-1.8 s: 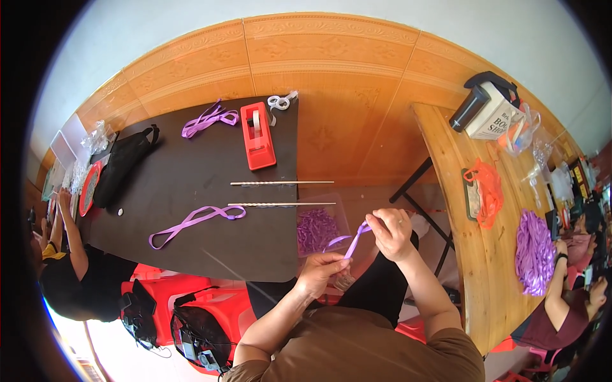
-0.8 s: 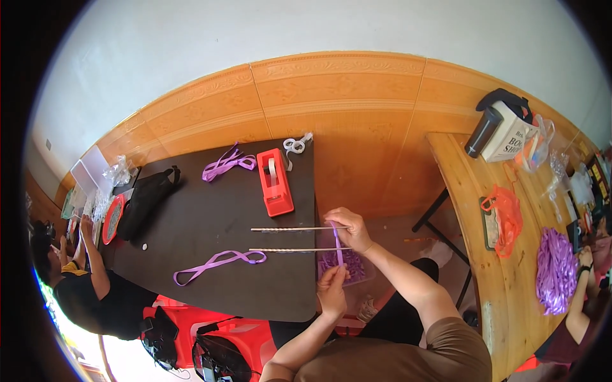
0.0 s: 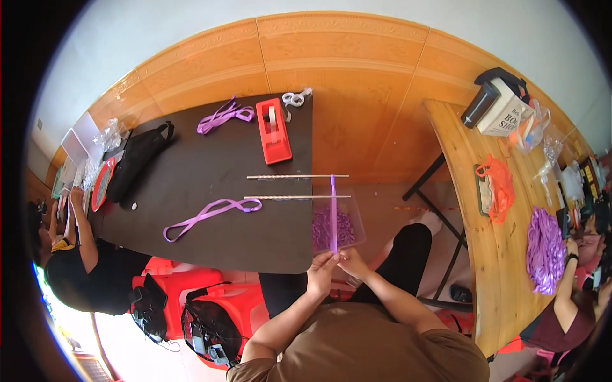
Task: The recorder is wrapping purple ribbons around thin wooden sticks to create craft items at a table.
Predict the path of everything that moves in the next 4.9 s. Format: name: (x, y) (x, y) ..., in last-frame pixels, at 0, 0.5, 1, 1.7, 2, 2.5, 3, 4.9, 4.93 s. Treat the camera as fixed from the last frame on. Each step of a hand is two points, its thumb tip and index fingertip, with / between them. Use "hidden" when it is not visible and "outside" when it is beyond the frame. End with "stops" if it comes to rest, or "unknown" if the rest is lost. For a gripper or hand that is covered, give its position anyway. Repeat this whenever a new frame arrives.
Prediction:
purple ribbon loop: (334, 218) (336, 234) (335, 233) (338, 229) (336, 228) (335, 225) (342, 229) (332, 189) (333, 190)
left hand: (335, 257)/(338, 253) (333, 261)/(333, 253) (336, 258)/(338, 254) (339, 261)/(344, 261) (338, 265)/(344, 264) (328, 260)/(337, 258) (335, 200)/(338, 193) (335, 185)/(334, 176) (335, 186)/(337, 179)
right hand: (333, 260)/(330, 261) (336, 290)/(339, 292) (335, 291)/(336, 289) (361, 244)/(364, 234) (342, 239)/(333, 228) (339, 247)/(333, 236) (341, 248)/(336, 232) (332, 181)/(330, 187) (334, 185)/(331, 191)

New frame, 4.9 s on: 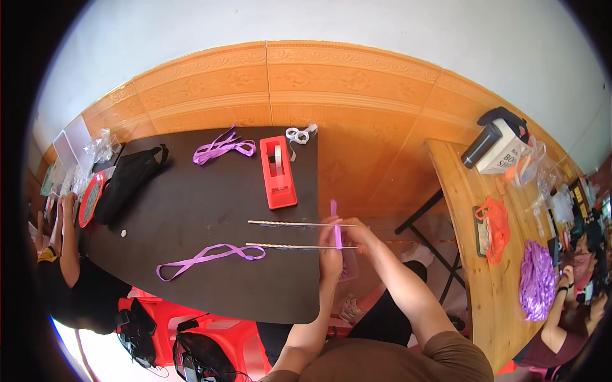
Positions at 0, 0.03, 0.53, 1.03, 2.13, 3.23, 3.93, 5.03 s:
purple ribbon loop: (337, 232) (336, 233) (338, 249) (337, 257) (340, 225) (335, 237) (337, 233) (339, 238)
left hand: (340, 229)/(340, 220) (340, 230)/(342, 222) (340, 273)/(345, 270) (337, 296)/(342, 296) (346, 267)/(344, 255) (331, 241)/(336, 235) (330, 250)/(339, 239) (316, 251)/(341, 248)
right hand: (336, 223)/(333, 229) (337, 227)/(335, 233) (352, 267)/(351, 263) (345, 284)/(340, 277) (338, 209)/(338, 212) (341, 254)/(338, 244) (339, 250)/(334, 251) (354, 256)/(350, 260)

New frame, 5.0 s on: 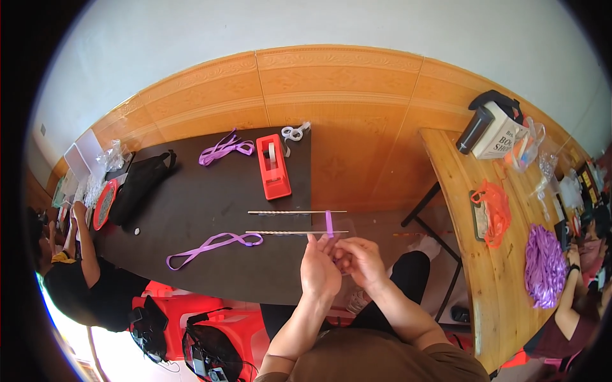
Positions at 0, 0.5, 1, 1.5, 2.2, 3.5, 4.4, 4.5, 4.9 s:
left hand: (308, 237)/(333, 234) (302, 232)/(334, 234) (305, 231)/(338, 229) (307, 232)/(337, 229) (315, 228)/(335, 229) stops
right hand: (345, 241)/(341, 245) (292, 172)/(293, 178) (274, 172)/(274, 176) (283, 186)/(286, 193) (332, 221)/(337, 223) (320, 214)/(340, 225) (324, 220)/(338, 227) stops

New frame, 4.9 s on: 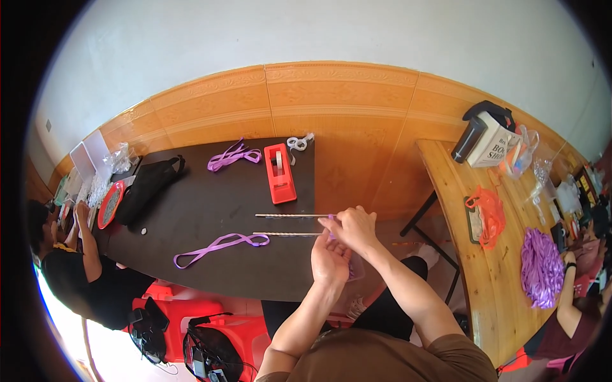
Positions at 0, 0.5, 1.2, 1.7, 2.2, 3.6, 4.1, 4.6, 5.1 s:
left hand: (323, 232)/(334, 232) (324, 233)/(334, 236) (323, 236)/(334, 236) (323, 239)/(334, 238) (325, 239)/(336, 235) (332, 242)/(336, 236) stops
right hand: (326, 223)/(342, 229) (344, 220)/(342, 224) (338, 230)/(333, 230) (326, 229)/(320, 228) (346, 214)/(344, 210) (336, 224)/(337, 225) (331, 225)/(336, 219) (338, 230)/(333, 227) (333, 224)/(333, 207)

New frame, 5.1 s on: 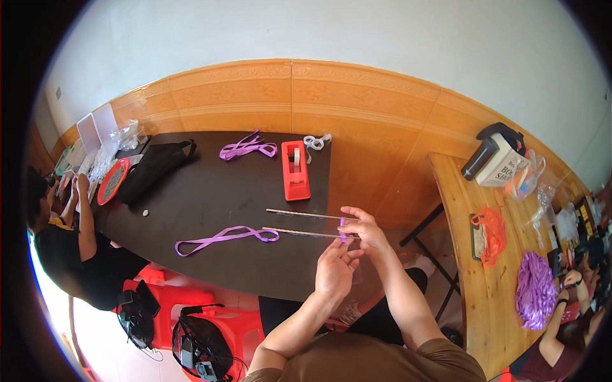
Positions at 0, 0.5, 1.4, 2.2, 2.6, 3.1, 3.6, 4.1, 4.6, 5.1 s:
purple ribbon loop: (342, 229) (364, 230) hidden hidden hidden hidden hidden hidden hidden hidden
purple ribbon loop: (225, 238) (225, 238) (298, 285) (366, 264) (344, 236) (340, 247) (336, 264) (336, 265) (336, 262) (340, 265)
left hand: (336, 246)/(344, 237) (351, 297)/(360, 288) (352, 300)/(354, 291) (363, 256)/(367, 253) (346, 243)/(348, 238) (343, 259)/(346, 256) (335, 291)/(340, 289) (324, 292)/(329, 289) (333, 307)/(331, 306) (346, 265)/(344, 265)
right hand: (341, 227)/(342, 210) (361, 225)/(364, 217) (373, 274)/(366, 257) (377, 237)/(377, 233) (354, 216)/(348, 209) (337, 248)/(334, 241) (330, 298)/(326, 298) (330, 309)/(325, 310) (331, 312)/(327, 313) (335, 323)/(330, 322)

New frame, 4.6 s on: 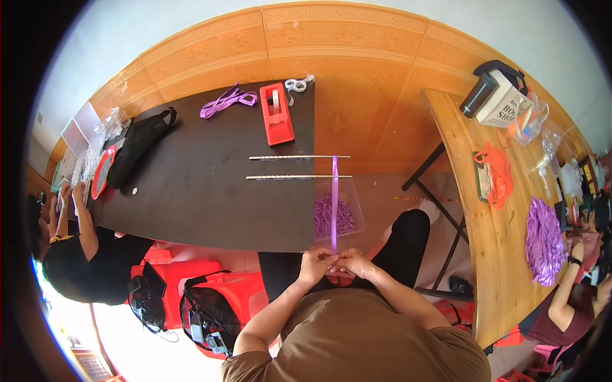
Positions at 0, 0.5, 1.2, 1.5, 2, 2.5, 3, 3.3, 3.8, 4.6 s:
purple ribbon loop: (335, 208) (338, 210) (337, 216) (339, 213) (334, 176) (369, 191) (369, 233) (374, 226) (361, 233) (338, 165)
left hand: (335, 258)/(332, 256) (343, 209)/(341, 209) (336, 188)/(336, 184) (336, 188)/(337, 185) (336, 186)/(335, 180) (365, 195)/(366, 188) (370, 218)/(373, 223) (370, 229)/(371, 226) (360, 224)/(360, 225) (339, 185)/(341, 179)
right hand: (333, 263)/(330, 265) (338, 275)/(333, 274) (338, 275)/(331, 273) (346, 252)/(342, 249) (343, 165)/(334, 160) (378, 187)/(374, 183) (381, 218)/(381, 213) (382, 223)/(382, 221) (376, 218)/(371, 214) (338, 145)/(337, 138)

